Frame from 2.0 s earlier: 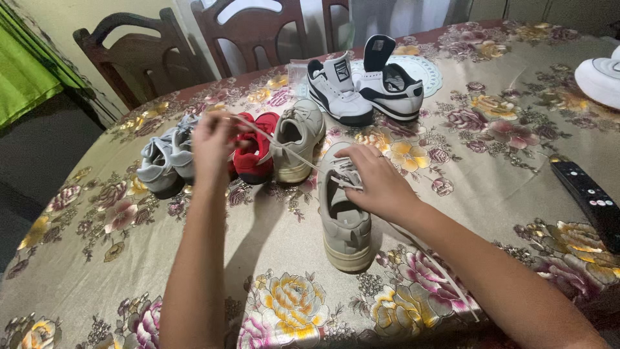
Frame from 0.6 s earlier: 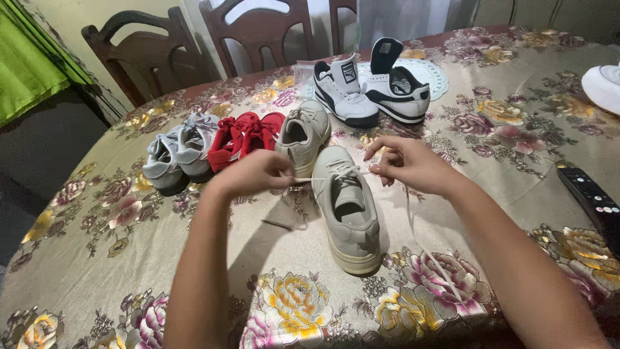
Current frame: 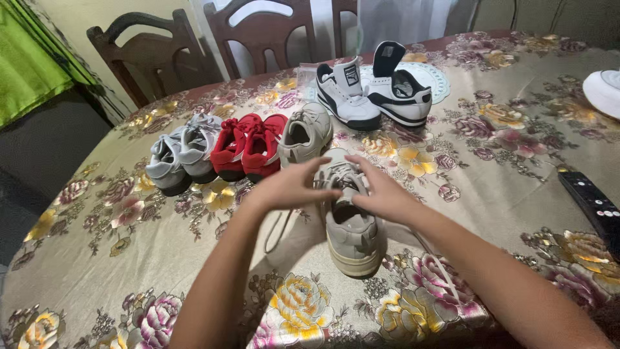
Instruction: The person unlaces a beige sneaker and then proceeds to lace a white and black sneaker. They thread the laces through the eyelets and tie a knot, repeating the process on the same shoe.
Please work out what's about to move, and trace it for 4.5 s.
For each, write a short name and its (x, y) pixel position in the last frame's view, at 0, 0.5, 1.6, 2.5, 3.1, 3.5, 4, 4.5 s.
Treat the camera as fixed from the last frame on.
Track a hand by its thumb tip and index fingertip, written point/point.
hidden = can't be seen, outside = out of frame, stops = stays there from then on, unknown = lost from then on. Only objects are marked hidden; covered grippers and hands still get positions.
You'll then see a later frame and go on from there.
beige sneaker: (351, 213) (354, 199) (358, 172) (364, 214) (374, 222) stops
beige shoelace: (343, 177) (349, 170) (360, 152) (362, 176) (363, 183) (362, 179) (360, 181) (361, 176)
left hand: (331, 196)/(328, 161) (338, 190)/(321, 137) (353, 192)/(350, 164) (354, 184)/(345, 176) (351, 196)/(336, 202) (344, 167)/(351, 187) (341, 204)/(332, 201) (336, 148)/(349, 160)
right hand: (351, 199)/(345, 158) (365, 185)/(361, 143) (375, 167)/(366, 134) (372, 183)/(372, 177) (399, 147)/(382, 153) (394, 136)/(384, 150) (391, 140)/(383, 151) (382, 141)/(375, 148)

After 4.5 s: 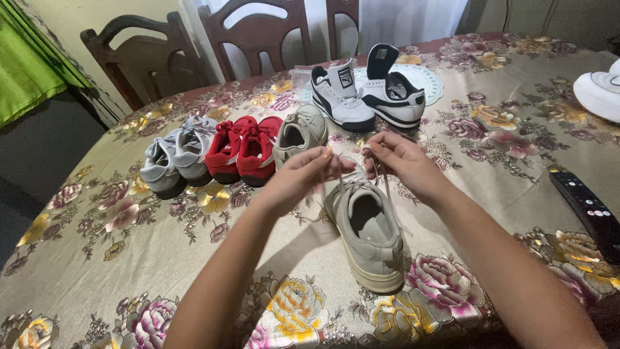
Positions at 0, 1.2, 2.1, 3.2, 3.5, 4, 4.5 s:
left hand: (330, 151)/(343, 163) (336, 155)/(341, 164) (342, 156)/(344, 175) (348, 171)/(351, 155) (354, 173)/(354, 150) (345, 174)/(339, 166) (363, 189)/(350, 173)
right hand: (375, 144)/(368, 151) (358, 170)/(357, 155) (363, 163)/(357, 160) (372, 148)/(359, 156) (363, 158)/(352, 158) (363, 165)/(363, 168) (367, 168)/(365, 173)

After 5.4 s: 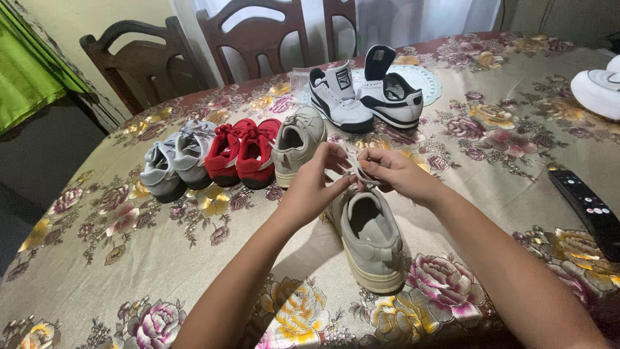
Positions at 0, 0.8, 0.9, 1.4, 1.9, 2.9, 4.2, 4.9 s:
beige shoelace: (356, 172) (353, 183) (354, 184) (357, 180) (352, 173) (351, 169) (354, 185) (354, 186)
left hand: (354, 178)/(345, 160) (345, 186)/(335, 187) (351, 193)/(336, 199) (336, 166)/(349, 176) (337, 160)/(352, 158) (338, 154)/(350, 161) (332, 196)/(319, 200) (328, 195)/(321, 205)
right hand: (364, 163)/(359, 172) (364, 176)/(365, 178) (360, 181)/(361, 182) (372, 155)/(366, 172) (365, 154)/(355, 159) (355, 168)/(357, 161) (381, 161)/(384, 167) (393, 147)/(389, 153)

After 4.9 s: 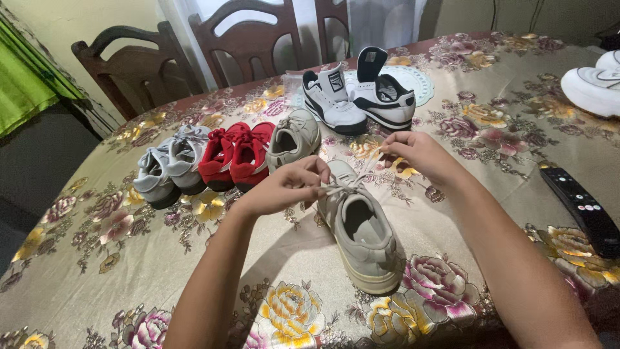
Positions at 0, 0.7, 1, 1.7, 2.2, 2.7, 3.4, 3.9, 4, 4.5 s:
beige shoelace: (348, 187) (351, 171) (349, 176) (345, 173) (344, 175) (349, 177) (353, 182) (348, 187) (348, 185) (357, 183)
left hand: (322, 196)/(315, 207) (355, 178)/(361, 174) (344, 168)/(350, 167) (339, 164)/(349, 161) (341, 182)/(343, 161) (342, 184)/(345, 168) (346, 192)/(333, 186) (331, 209)/(320, 200) (339, 198)/(327, 182) (353, 208)/(357, 174)
right hand: (387, 146)/(383, 152) (356, 165)/(355, 157) (351, 170)/(348, 156) (353, 170)/(349, 161) (350, 171)/(341, 151) (353, 176)/(341, 165) (361, 174)/(358, 167) (369, 177)/(363, 169) (365, 179)/(358, 162) (365, 185)/(359, 174)

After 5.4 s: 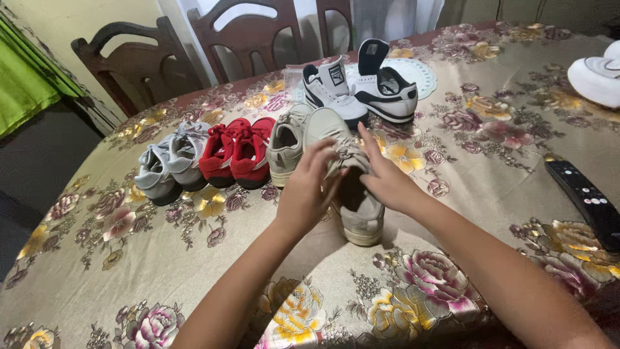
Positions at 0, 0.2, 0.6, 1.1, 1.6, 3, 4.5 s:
beige sneaker: (347, 176) (342, 163) (338, 146) (331, 129) (224, 120) (287, 154) (301, 176)
beige sneaker: (289, 143) (289, 143) (289, 143) (289, 143) (289, 143) (327, 144) (312, 168)
beige shoelace: (349, 153) (346, 152) (345, 148) (337, 142) (198, 96) (290, 130) (308, 154)
white and black sneaker: (332, 94) (332, 94) (332, 94) (332, 94) (332, 94) (332, 94) (373, 141)
left hand: (343, 176)/(334, 154) (334, 186)/(318, 136) (324, 184)/(298, 120) (308, 179)/(292, 110) (214, 137)/(212, 130) (275, 144)/(274, 127) (322, 147)/(325, 139)
right hand: (362, 178)/(363, 124) (363, 176)/(363, 122) (353, 187)/(368, 124) (360, 173)/(362, 115) (324, 194)/(314, 159) (322, 171)/(328, 153) (375, 161)/(395, 125)

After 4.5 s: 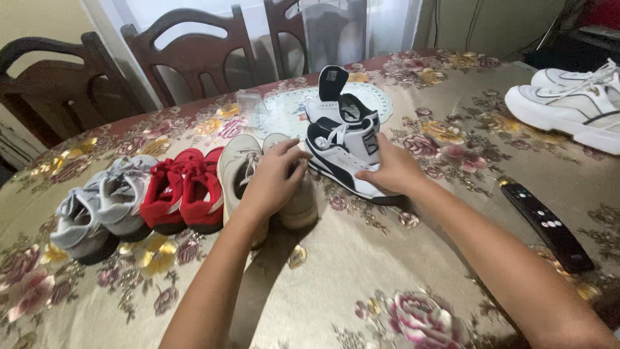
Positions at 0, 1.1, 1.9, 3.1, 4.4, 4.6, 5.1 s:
beige sneaker: (293, 186) (315, 180) stops
white and black sneaker: (353, 161) (363, 261) (365, 241) (359, 238) stops
white shoelace: hidden (359, 259) (368, 244) (342, 182) (350, 213) (346, 219) (353, 193)
left hand: (305, 165)/(308, 157) (345, 216)/(339, 202) (369, 247)/(364, 239) (308, 180)/(322, 164) (351, 213)/(349, 191) (358, 211)/(348, 196) (338, 201)/(337, 187)
right hand: (359, 179)/(377, 144) (377, 224)/(361, 196) (359, 200)/(352, 167) (370, 181)/(363, 160) (365, 201)/(359, 189) (362, 196)/(361, 190) (367, 197)/(363, 180)

